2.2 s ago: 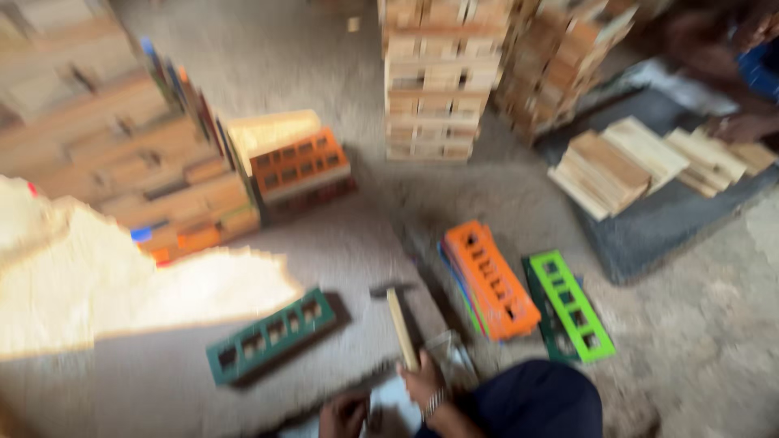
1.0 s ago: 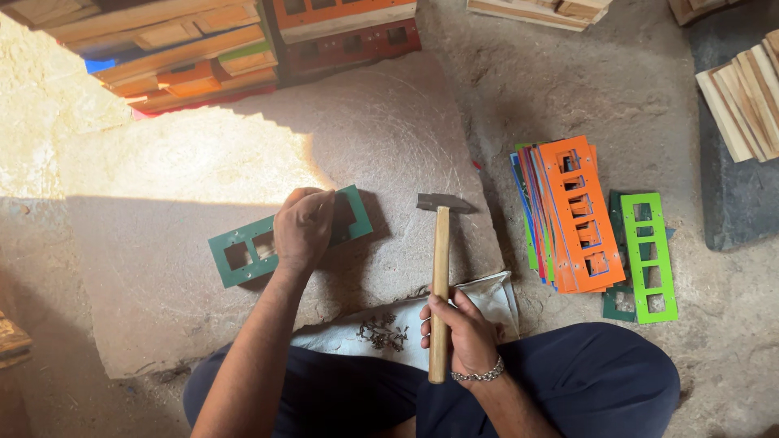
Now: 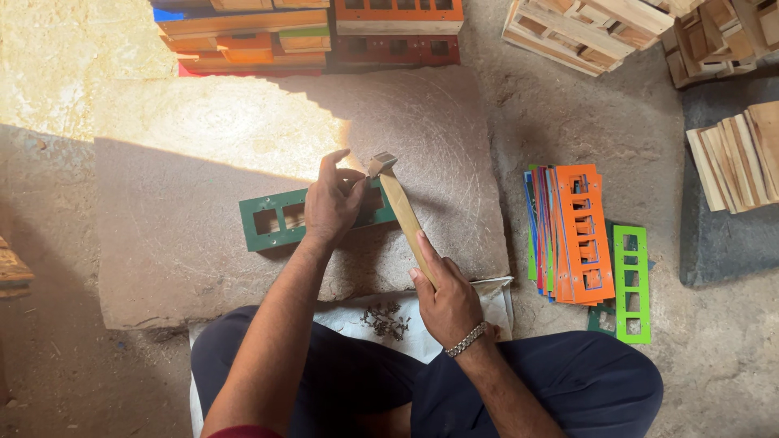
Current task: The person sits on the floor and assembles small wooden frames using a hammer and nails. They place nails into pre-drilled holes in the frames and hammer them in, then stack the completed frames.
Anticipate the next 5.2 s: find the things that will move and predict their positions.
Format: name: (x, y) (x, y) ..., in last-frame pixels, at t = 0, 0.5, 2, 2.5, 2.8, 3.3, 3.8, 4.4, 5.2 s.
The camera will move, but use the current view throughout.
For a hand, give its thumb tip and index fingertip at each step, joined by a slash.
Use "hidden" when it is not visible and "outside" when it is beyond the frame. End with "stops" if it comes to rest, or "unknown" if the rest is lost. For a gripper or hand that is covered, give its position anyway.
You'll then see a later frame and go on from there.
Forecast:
wooden-handled hammer: (402, 212) (399, 213) (406, 196) (415, 196) (397, 230) (460, 270) (456, 265) (444, 269) (448, 270)
wooden frame with dark green faceplate: (316, 214) (316, 214) (321, 208) (321, 209) (321, 207) (319, 207) (339, 198) (332, 202) (332, 202)
left hand: (364, 183)/(344, 151) (361, 183)/(339, 153) (349, 175)/(334, 155) (346, 177)/(334, 158) (347, 172)/(333, 155) (267, 251)/(254, 170) (290, 238)/(273, 151) (357, 322)/(363, 282) (372, 295)/(364, 293)
right hand: (412, 272)/(423, 230) (411, 271)/(421, 229) (416, 256)/(426, 214) (414, 259)/(428, 224) (405, 290)/(416, 253) (450, 301)/(462, 272) (444, 292)/(459, 266) (432, 290)/(448, 265) (435, 298)/(454, 269)

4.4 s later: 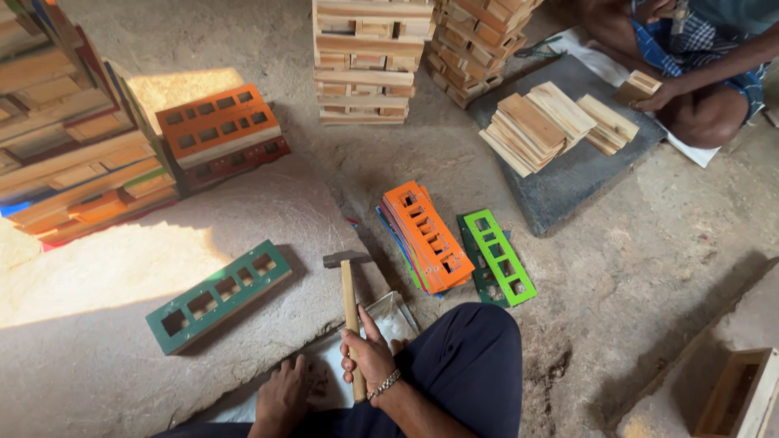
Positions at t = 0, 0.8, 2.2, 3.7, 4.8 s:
wooden-handled hammer: (351, 310) (355, 310) (295, 320) (215, 303) (179, 285)
left hand: (305, 402)/(298, 360) (303, 366)/(296, 369) (187, 305)/(190, 304) (185, 305)/(138, 293) (170, 320)/(137, 301)
right hand: (344, 333)/(356, 306) (350, 338)/(363, 307) (317, 375)/(319, 329) (253, 348)/(238, 308) (222, 340)/(202, 310)

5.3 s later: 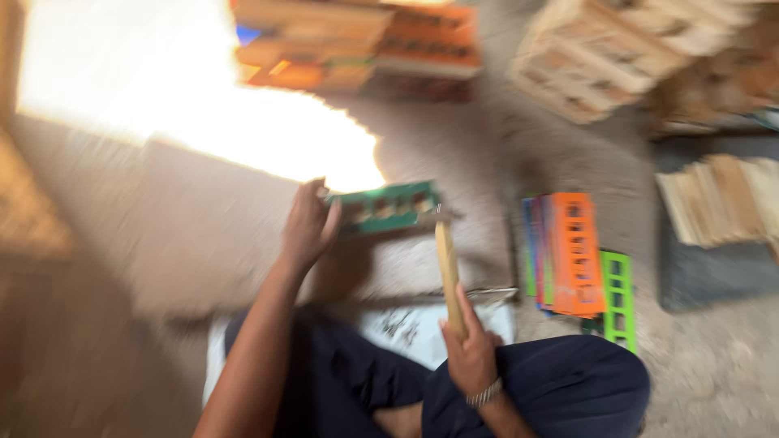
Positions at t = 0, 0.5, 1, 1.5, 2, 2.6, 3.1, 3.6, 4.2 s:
wooden-handled hammer: (448, 268) (460, 284) (457, 282) (456, 289) (467, 294) (466, 283) (462, 285) (445, 275) (445, 282)
wooden frame with dark green faceplate: (375, 211) (359, 218) (347, 248) (405, 236) (358, 251) (368, 233) (363, 236) (363, 236) (354, 235)
left hand: (339, 205)/(324, 180) (371, 269)/(343, 244) (380, 265)/(393, 216) (400, 244)/(421, 186) (371, 283)/(361, 207) (362, 251)/(368, 189) (393, 333)/(392, 323) (406, 314)/(399, 314) (376, 212)/(379, 209)
right hand: (441, 323)/(462, 286) (443, 319)/(466, 295) (438, 311)/(458, 287) (440, 311)/(463, 286) (453, 318)/(473, 292) (448, 310)/(468, 284) (445, 315)/(472, 280) (431, 313)/(449, 274) (432, 310)/(449, 277)

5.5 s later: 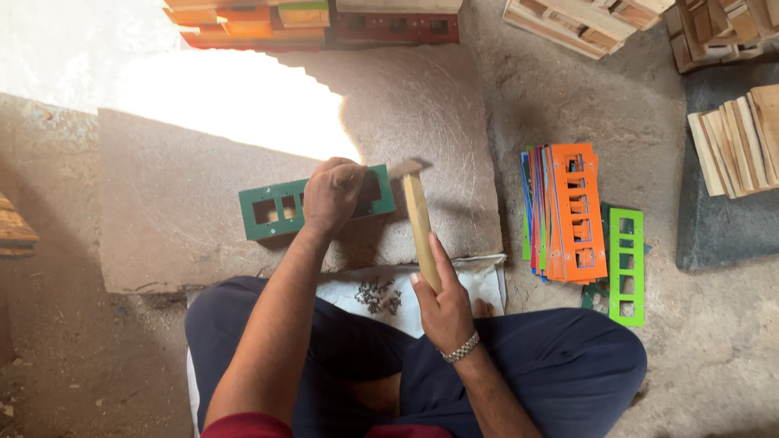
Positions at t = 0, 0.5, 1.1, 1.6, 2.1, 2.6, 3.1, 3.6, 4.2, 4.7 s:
wooden-handled hammer: (420, 223) (398, 207) (401, 201) (396, 208) (476, 107) (418, 165) (398, 194) (441, 249) stops
wooden frame with dark green faceplate: (316, 202) (315, 205) (315, 203) (314, 205) (318, 201) (319, 201) (318, 201) (318, 201) (346, 190) (361, 189)
left hand: (361, 172)/(364, 172) (362, 176)/(347, 144) (363, 174)/(339, 141) (361, 174)/(335, 137) (342, 171)/(324, 132) (345, 171)/(330, 136) (348, 167)/(332, 136) (346, 162)/(333, 134) (303, 228)/(296, 154) (387, 305)/(391, 280)
right hand: (415, 273)/(436, 230) (406, 262)/(415, 218) (408, 262)/(417, 219) (407, 262)/(417, 219) (453, 232)/(488, 190) (416, 245)/(433, 214) (405, 246)/(412, 210) (424, 285)/(445, 257) (423, 267)/(438, 245) (426, 266)/(443, 246)

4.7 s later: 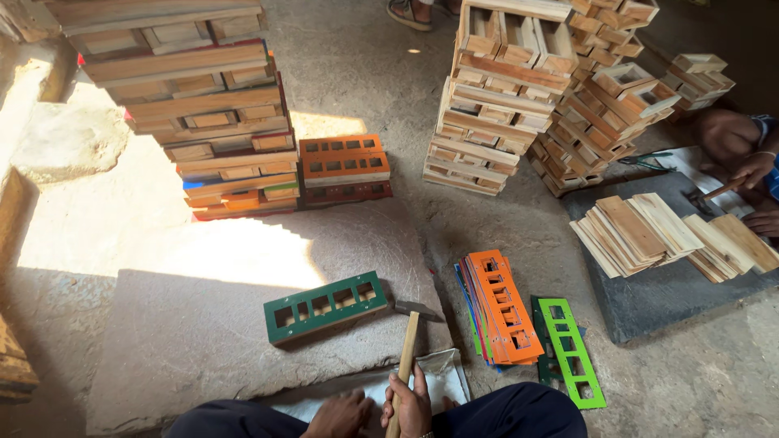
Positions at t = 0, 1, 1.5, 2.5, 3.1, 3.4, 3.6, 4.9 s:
wooden-handled hammer: (407, 356) (409, 365) (414, 365) (334, 335) (321, 321) (322, 317) (322, 324) (360, 316)
left hand: (365, 435)/(367, 406) (331, 362)/(332, 356) (289, 304)/(289, 301) (299, 305)/(300, 304) (293, 305)/(274, 295) (293, 305)/(273, 295) (293, 305)/(273, 294) (277, 310)/(266, 297)
right hand: (392, 376)/(408, 356) (397, 382)/(404, 361) (410, 378)/(409, 362) (342, 378)/(347, 335) (335, 362)/(333, 323) (334, 364)/(334, 324) (334, 367)/(333, 326) (360, 361)/(373, 319)

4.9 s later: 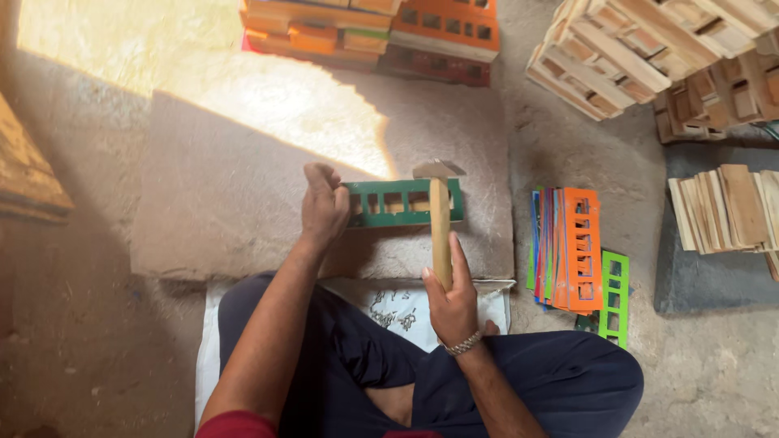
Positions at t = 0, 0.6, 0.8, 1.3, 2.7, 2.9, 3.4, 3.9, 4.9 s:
wooden-handled hammer: (441, 225) (483, 223) (482, 216) (483, 213) (485, 206) (470, 211) (592, 117) outside (519, 316)
wooden frame with dark green faceplate: (392, 203) (405, 176) (430, 102) (437, 66) (446, 58) stops
left hand: (337, 187)/(328, 169) (405, 204)/(407, 147) (428, 134)/(435, 72) (436, 84)/(442, 57) (410, 243)/(414, 235) (366, 231)/(358, 227) (381, 227)/(368, 235) (387, 210)/(376, 217) (434, 226)/(431, 178)
right hand: (429, 271)/(456, 234) (452, 242)/(467, 208) (446, 239)/(465, 207) (447, 244)/(472, 206) (450, 237)/(485, 201) (457, 258)/(480, 238) (581, 170)/(588, 142) outside (535, 375)/(530, 340)

